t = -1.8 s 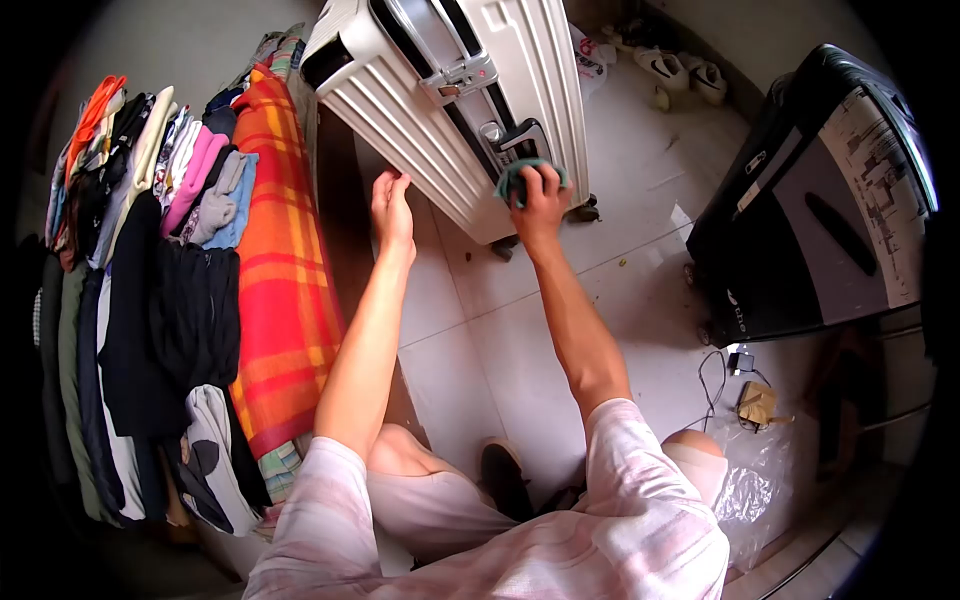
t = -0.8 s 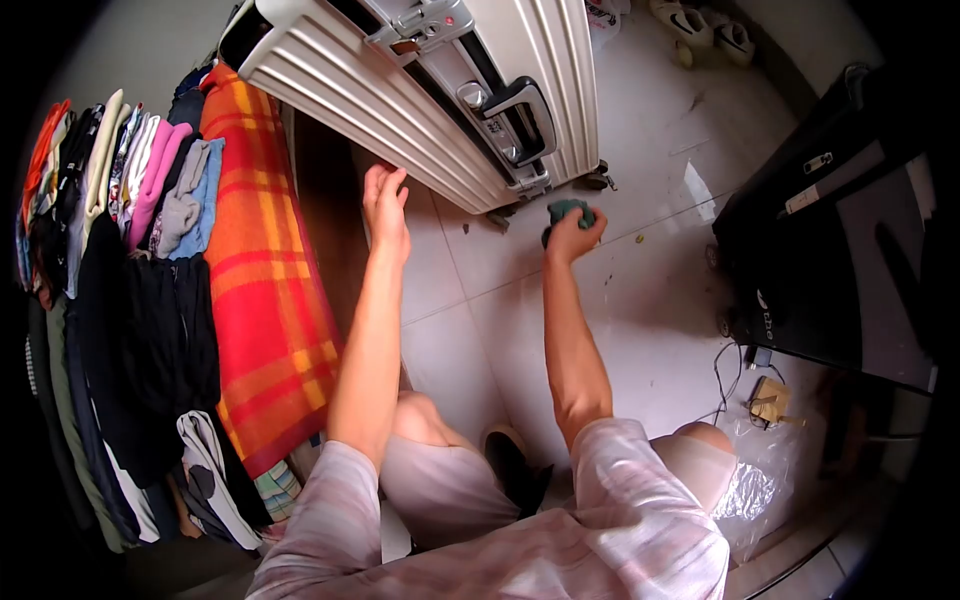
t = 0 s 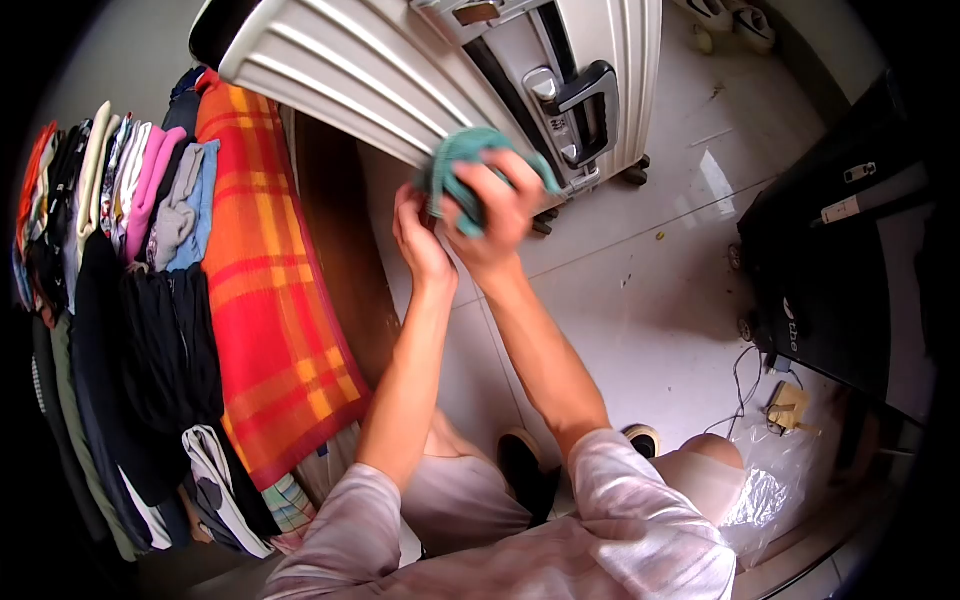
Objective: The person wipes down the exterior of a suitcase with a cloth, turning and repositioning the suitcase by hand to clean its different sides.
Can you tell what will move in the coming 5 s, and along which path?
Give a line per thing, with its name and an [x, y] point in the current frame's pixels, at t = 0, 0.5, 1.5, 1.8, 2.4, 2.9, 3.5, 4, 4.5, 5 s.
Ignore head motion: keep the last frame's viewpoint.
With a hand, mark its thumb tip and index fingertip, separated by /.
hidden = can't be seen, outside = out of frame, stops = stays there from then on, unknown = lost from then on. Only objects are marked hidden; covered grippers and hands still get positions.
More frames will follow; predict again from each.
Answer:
white ribbed hard-shell suitcase: [477, 72] [480, 71] [463, 61] [465, 61] [493, 31] [481, 28] [377, 73] [378, 74] [392, 94] [387, 99]
green cleaning cloth: [477, 174] [479, 188] [519, 179] [538, 208] [598, 168] [590, 254] [495, 137] [416, 67] [520, 19] [546, 217]
left hand: [403, 197]/[420, 177] [404, 186]/[419, 166] [420, 178]/[421, 158] [423, 175]/[421, 159] [579, 187]/[555, 132] [571, 155]/[558, 150] [484, 246]/[485, 241] [497, 263]/[493, 250] [507, 265]/[503, 256] [483, 272]/[469, 256]
right hand: [449, 188]/[461, 169] [454, 194]/[472, 179] [520, 176]/[541, 170] [535, 206]/[551, 207] [614, 154]/[643, 110] [594, 245]/[598, 219] [468, 167]/[463, 146] [387, 110]/[354, 62] [482, 73]/outside [509, 230]/[551, 208]

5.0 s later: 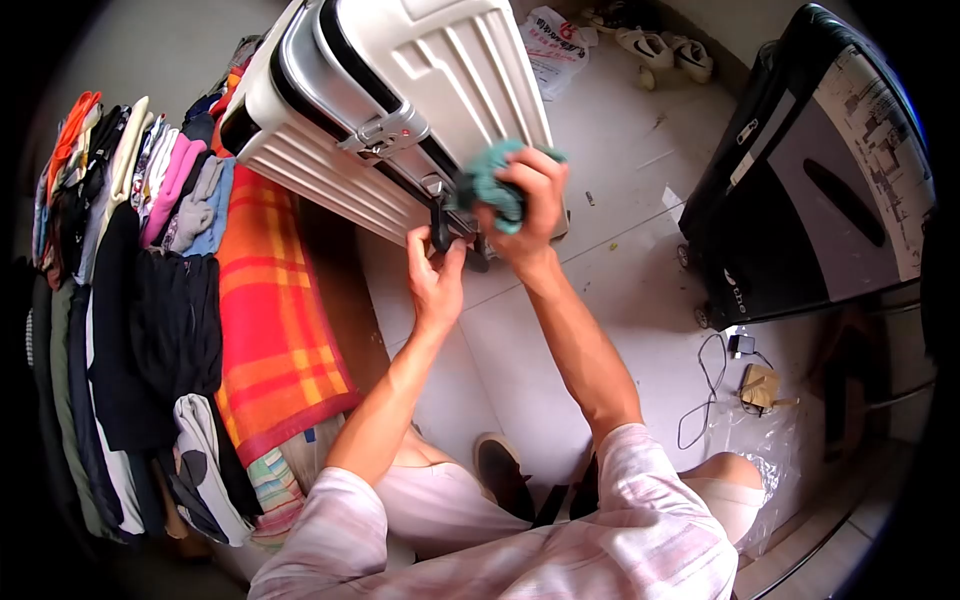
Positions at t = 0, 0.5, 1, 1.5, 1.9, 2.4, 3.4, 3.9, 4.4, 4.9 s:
white ribbed hard-shell suitcase: [398, 117] [400, 128] [398, 131] [399, 148] [399, 154] [399, 151] [414, 135] [407, 125] stops
green cleaning cloth: [498, 180] [478, 211] [486, 250] [488, 272] [474, 252] [504, 242] [543, 242] [554, 198] [545, 167] [539, 188]
left hand: [459, 240]/[448, 231] [442, 246]/[432, 230] [448, 265]/[437, 225] [443, 243]/[435, 245] [443, 247]/[438, 246] [455, 250]/[443, 252] [462, 234]/[455, 235] [467, 231]/[460, 234] [466, 228]/[459, 231] [490, 206]/[482, 206]
right hand: [476, 195]/[499, 169] [484, 212]/[484, 192] [487, 240]/[483, 226] [485, 272]/[486, 258] [476, 256]/[479, 243] [502, 246]/[510, 229] [539, 250]/[551, 230] [537, 194]/[556, 185] [531, 162]/[554, 155] [531, 184]/[548, 178]

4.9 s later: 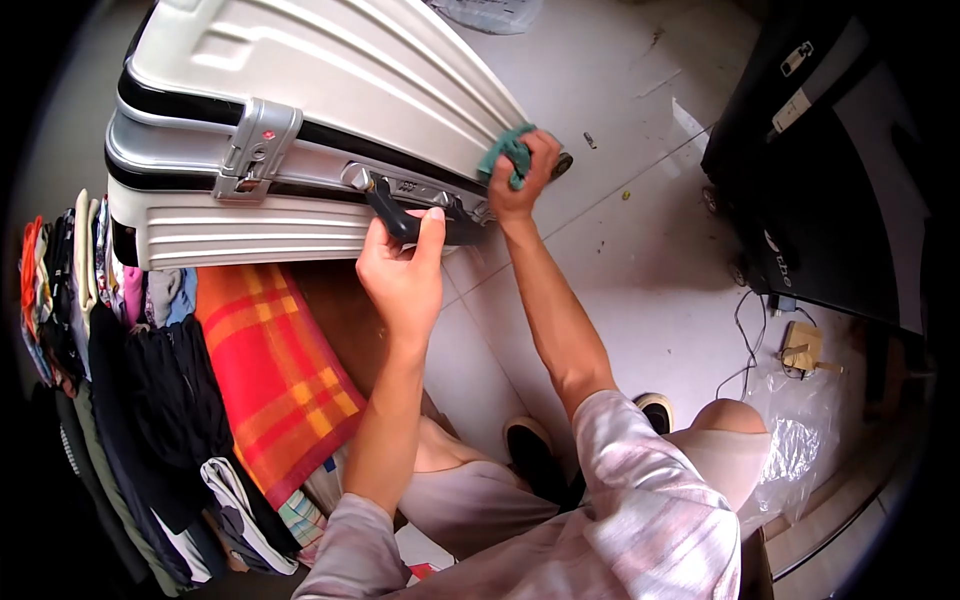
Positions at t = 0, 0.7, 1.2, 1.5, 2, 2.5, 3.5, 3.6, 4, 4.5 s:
white ribbed hard-shell suitcase: [300, 142] [310, 143] [298, 163] [303, 151] [306, 122] [176, 185] [134, 195] [126, 216] [245, 112] [200, 113]
green cleaning cloth: [511, 154] [507, 238] [446, 251] [493, 210] [478, 223] [437, 255] [453, 113] [475, 51] hidden hidden
left hand: [436, 211]/[428, 212] [441, 195]/[433, 165] [423, 204]/[403, 163] [444, 214]/[418, 165] [470, 210]/[421, 155] [195, 308]/[191, 286] [92, 192]/[71, 183] [79, 198]/[41, 190] [140, 340]/[161, 319] [149, 369]/[186, 360]
right hand: [500, 153]/[521, 139] [508, 229]/[523, 225] [447, 258]/[455, 236] [507, 192]/[507, 188] [476, 211]/[490, 198] [495, 214]/[453, 196] [442, 39]/[421, 42] outside unknown

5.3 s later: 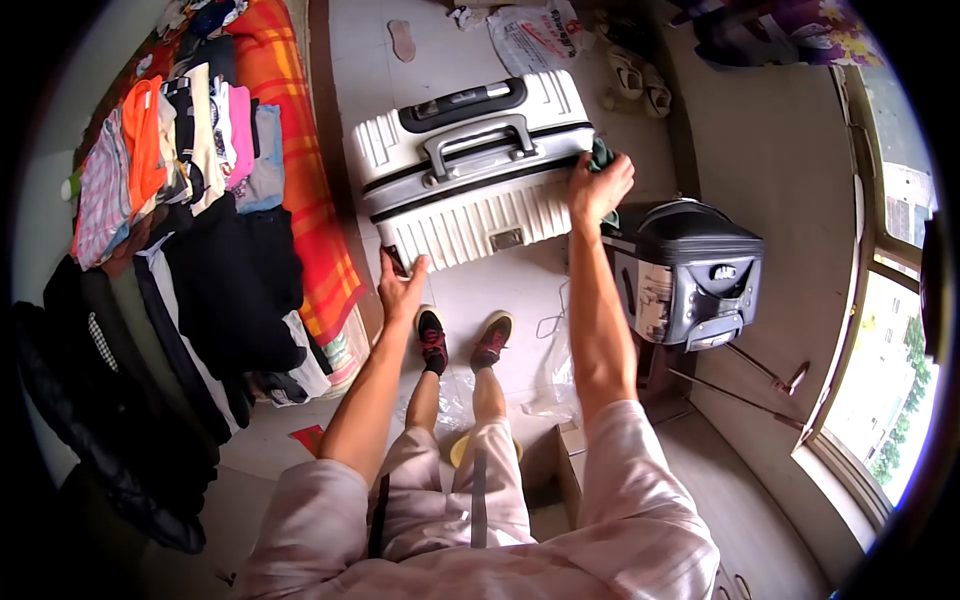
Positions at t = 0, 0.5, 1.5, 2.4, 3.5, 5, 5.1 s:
green cleaning cloth: [602, 162] [559, 164] [392, 199] [363, 162] [548, 195] [566, 215] [576, 180]
left hand: [425, 257]/[390, 237] [427, 259]/[382, 237] [430, 264]/[379, 246] [427, 260]/[381, 244] [441, 264]/[404, 243] [459, 255]/[409, 247] [462, 251]/[412, 245]
right hand: [589, 155]/[610, 158] [556, 159]/[574, 155] [390, 204]/[387, 184] [362, 168]/[356, 152] [546, 213]/[551, 196] [567, 226]/[567, 202] [574, 189]/[579, 172]

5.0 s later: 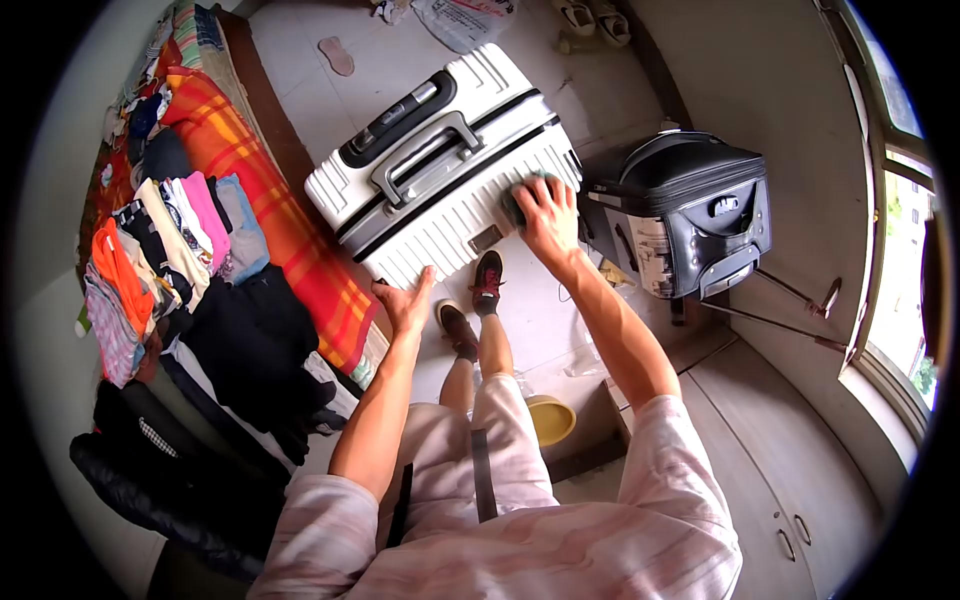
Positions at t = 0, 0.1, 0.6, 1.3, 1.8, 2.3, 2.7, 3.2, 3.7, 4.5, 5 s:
white ribbed hard-shell suitcase: [444, 168] [443, 164] [444, 165] [439, 171] [434, 174] [435, 178] [434, 183] stops
green cleaning cloth: [521, 201] [518, 161] [539, 150] [513, 214] [480, 226] [459, 212] [457, 220] [436, 224] [425, 225] [445, 259] [431, 255]
right hand: [526, 211]/[516, 188] [520, 172]/[519, 153] [530, 155]/[546, 140] [509, 227]/[510, 203] [484, 236]/[475, 212] [466, 224]/[458, 198] [467, 233]/[457, 208] [443, 234]/[434, 208] [436, 232]/[425, 211] [447, 271]/[437, 248] [440, 268]/[427, 246]

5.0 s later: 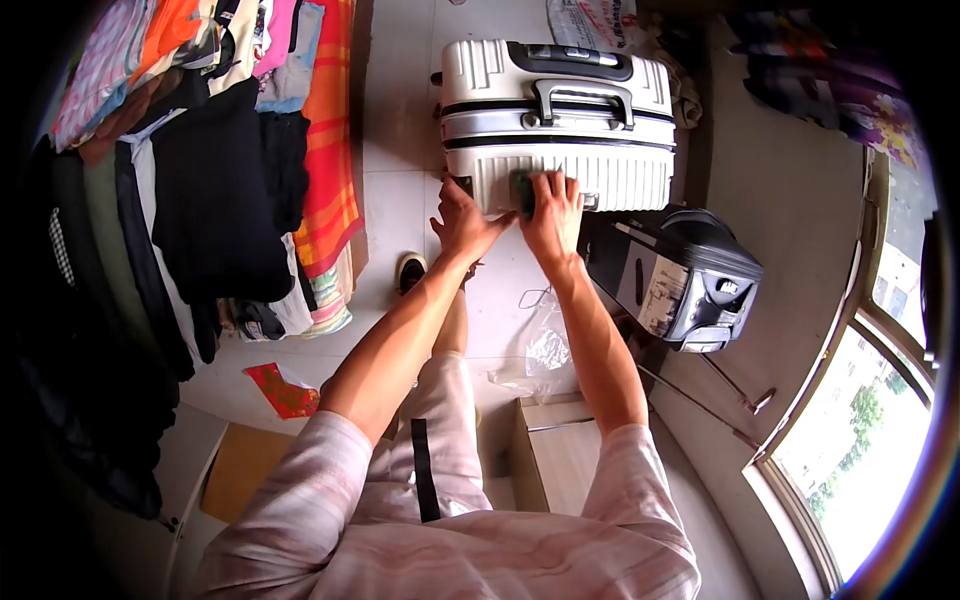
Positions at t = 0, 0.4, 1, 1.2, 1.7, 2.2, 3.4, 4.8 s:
green cleaning cloth: [526, 190] [524, 216] [512, 167] [510, 212] [502, 219] [495, 220] [479, 162] [448, 159]
left hand: [512, 218]/[447, 175] [513, 222]/[446, 176] [498, 226]/[446, 177] [488, 224]/[444, 176] [489, 223]/[446, 177] [484, 225]/[444, 176] [489, 217]/[444, 170] [484, 223]/[467, 196]
right hand: [524, 208]/[531, 180] [524, 231]/[527, 207] [508, 180]/[518, 158] [508, 225]/[515, 200] [500, 234]/[505, 207] [492, 234]/[497, 207] [476, 174]/[486, 157] [455, 168]/[452, 157]

